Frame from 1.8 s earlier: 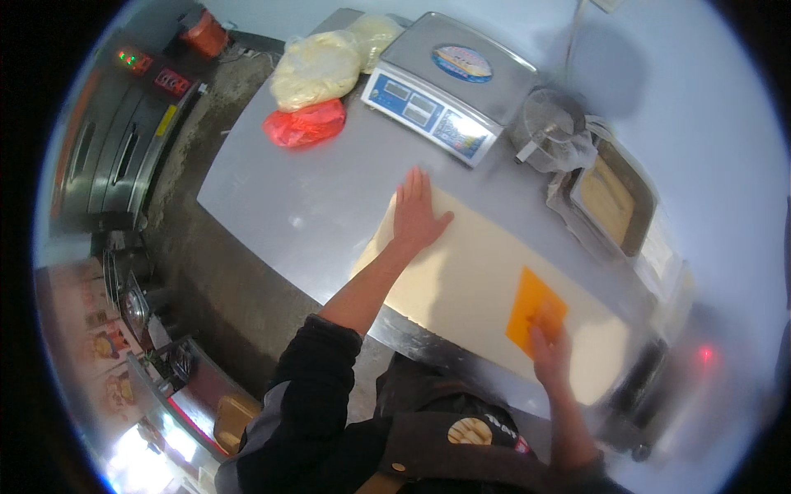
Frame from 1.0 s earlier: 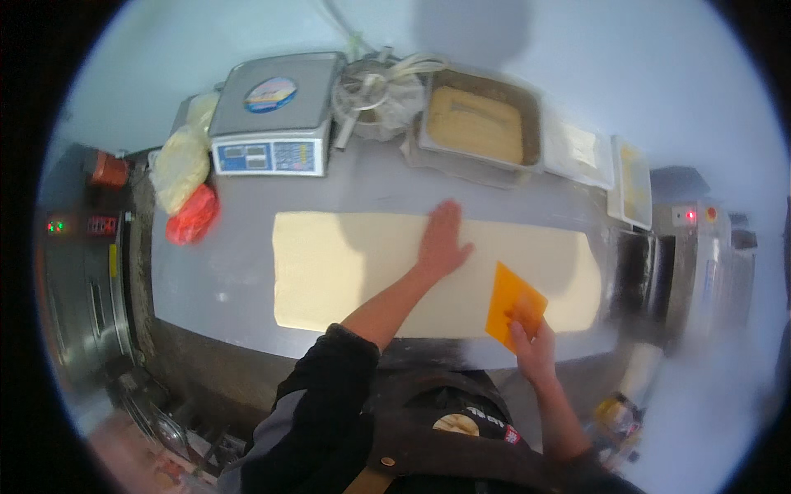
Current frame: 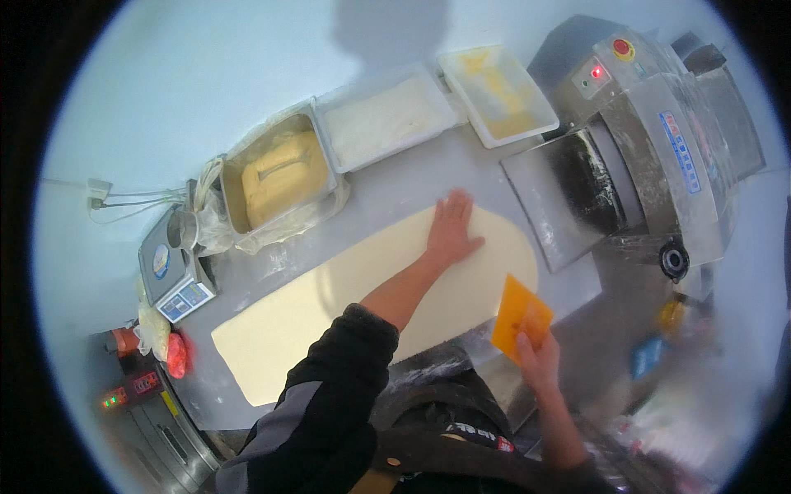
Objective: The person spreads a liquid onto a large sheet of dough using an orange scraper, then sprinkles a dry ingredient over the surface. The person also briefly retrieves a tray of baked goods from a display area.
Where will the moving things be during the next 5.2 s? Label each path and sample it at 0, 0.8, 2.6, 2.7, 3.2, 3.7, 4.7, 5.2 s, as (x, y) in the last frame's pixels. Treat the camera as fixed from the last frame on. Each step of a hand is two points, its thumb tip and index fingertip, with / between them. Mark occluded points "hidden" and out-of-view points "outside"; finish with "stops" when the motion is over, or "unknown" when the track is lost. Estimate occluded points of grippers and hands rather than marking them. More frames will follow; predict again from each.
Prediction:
orange plastic scraper: (522, 320) (408, 228) (245, 232) stops
small metal sieve with handle: (183, 231) (183, 231) (183, 231) (183, 231) (183, 231) (199, 226) (149, 307) (138, 315)
left hand: (481, 238)/(466, 197) (324, 308)/(296, 290) (419, 189)/(407, 145) (416, 182)/(401, 139) (320, 247)/(293, 210) (221, 256)/(218, 258) (174, 314)/(177, 320) (175, 330)/(172, 337)
right hand: (521, 335)/(522, 322) (412, 246)/(409, 224) (410, 149)/(398, 128) (466, 146)/(429, 132) (322, 154)/(322, 146) (217, 218)/(219, 206) (213, 199)/(216, 191) (205, 206)/(209, 202)

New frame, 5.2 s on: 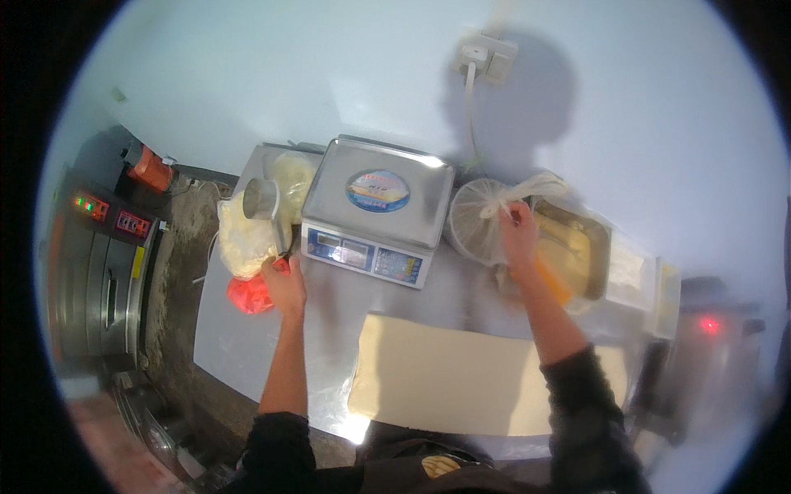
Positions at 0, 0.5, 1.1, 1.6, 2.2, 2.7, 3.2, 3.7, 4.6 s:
round container in a clear plastic bag: (487, 221) (498, 223) (443, 371) (416, 436) (353, 469) (338, 456) (337, 476) (330, 487) (319, 493)
left hand: (291, 259)/(273, 258) (427, 295)/(404, 267) (400, 381)/(404, 354) (385, 431)/(383, 411) (341, 482)/(329, 458) (329, 482)/(320, 465) (329, 487)/(311, 468) outside/(329, 475) (310, 493)/(314, 470)
right hand: (502, 212)/(506, 213) (510, 223)/(519, 224) (481, 363)/(461, 349) (422, 441)/(418, 436) (365, 429)/(364, 411) (355, 425)/(345, 415) (352, 460)/(340, 451) (354, 451)/(350, 442) (390, 484)/(379, 485)

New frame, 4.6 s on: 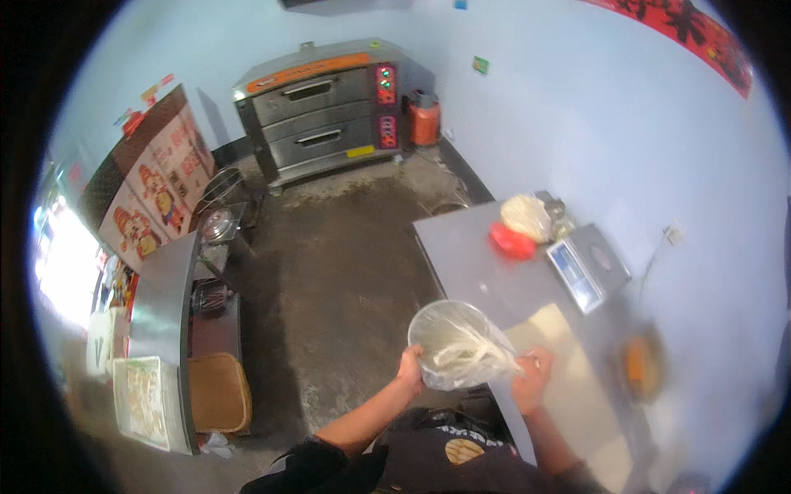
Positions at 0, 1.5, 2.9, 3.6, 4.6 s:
round container in a clear plastic bag: (455, 345) (512, 279) hidden hidden hidden
left hand: (423, 348)/(431, 345) (460, 317)/(458, 322) outside (133, 479)/(135, 480) (112, 365)/(112, 357)
right hand: (520, 372)/(519, 363) (507, 328)/(513, 317) outside (112, 400)/(115, 400) (109, 361)/(115, 363)

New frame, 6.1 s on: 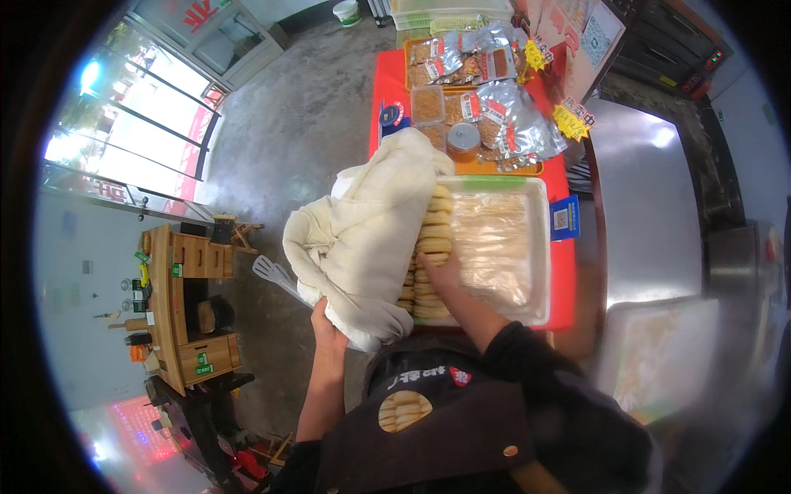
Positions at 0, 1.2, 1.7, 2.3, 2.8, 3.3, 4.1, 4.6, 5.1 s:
metal tongs: (282, 279) (271, 261) (250, 238) (244, 228) (244, 224) (254, 232) (354, 250) (354, 255) (353, 256)
white quilted cover: (346, 324) (333, 321) (321, 312) (311, 308) (313, 307) (318, 308) (336, 278) (334, 279) (339, 272)
beige cloth: (368, 235) (359, 237) (355, 233) (353, 234) (358, 233) (362, 232) (405, 206) (405, 206) (410, 221)
left hand: (325, 295)/(337, 282) (315, 290)/(330, 278) (306, 280)/(317, 265) (303, 278)/(306, 255) (308, 281)/(307, 256) (317, 285)/(315, 260) (389, 311)/(379, 299) (394, 316)/(385, 302) (390, 318)/(370, 304)
right hand: (422, 257)/(448, 249) (422, 226)/(452, 214) (396, 269)/(394, 255) (394, 268)/(388, 253) (381, 257)/(375, 249) unknown

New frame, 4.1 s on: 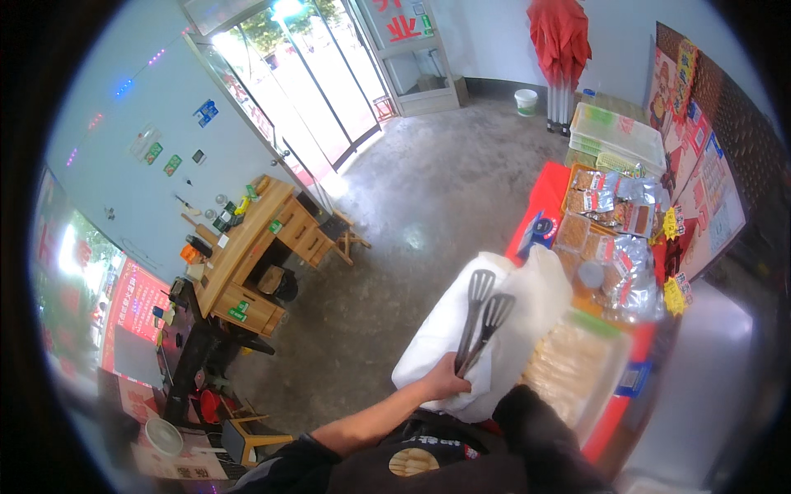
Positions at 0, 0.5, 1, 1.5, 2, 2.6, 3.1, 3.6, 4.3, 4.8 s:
metal tongs: (480, 324) (478, 328) (466, 327) (365, 292) (363, 292) (362, 293) (360, 294) (364, 298) (378, 303) (494, 377)
white quilted cover: (447, 336) (446, 336) (445, 332) (407, 351) (404, 354) (405, 358) (404, 359) (407, 361) (421, 364) (460, 343)
beige cloth: (531, 311) (532, 311) (523, 324) (480, 315) (474, 313) (473, 311) (472, 312) (474, 312) (484, 317) (527, 329)
left hand: (471, 385)/(467, 371) (473, 391)/(471, 376) (462, 390)/(450, 371) (410, 347)/(414, 325) (410, 347)/(412, 328) (407, 348)/(412, 329) (405, 349)/(410, 332) (409, 349)/(415, 333) (424, 361)/(423, 337) (495, 417)/(495, 402)

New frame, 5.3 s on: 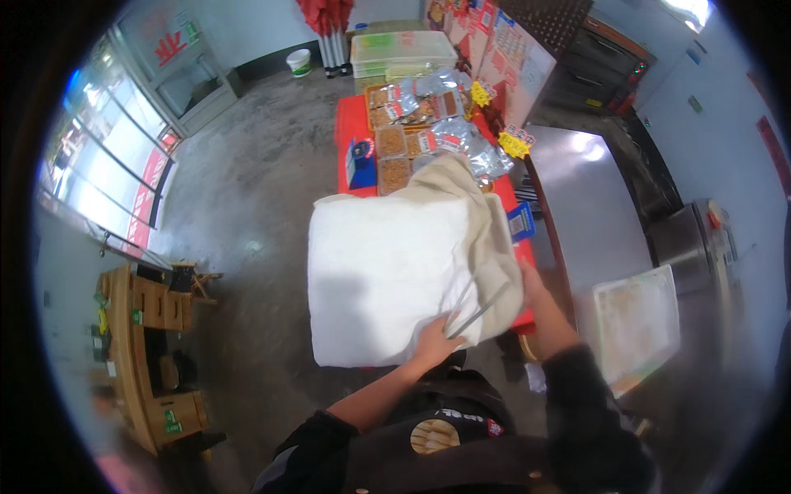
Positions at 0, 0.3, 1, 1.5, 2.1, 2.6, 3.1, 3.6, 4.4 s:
metal tongs: (465, 315) (452, 307) (453, 305) (431, 278) (458, 295) hidden hidden hidden hidden
white quilted cover: (387, 279) (391, 282) (406, 282) (391, 276) (460, 265) hidden hidden hidden hidden
beige cloth: (484, 241) (485, 245) (483, 270) (483, 270) (483, 270) hidden hidden hidden hidden
left hand: (463, 340)/(454, 314) (452, 341)/(447, 321) (457, 338)/(450, 327) (441, 301)/(420, 295) (462, 297)/(450, 286) (609, 223)/(603, 215) (686, 247)/(686, 245) (710, 262)/(709, 262) (718, 279)/(718, 274)
right hand: (509, 259)/(490, 254) (506, 307)/(508, 295) (504, 361)/(506, 357) (557, 425)/(558, 419) (588, 447)/(587, 444) (633, 397)/(631, 398) (677, 371)/(674, 372) (698, 343)/(696, 344) (732, 292)/(735, 292)

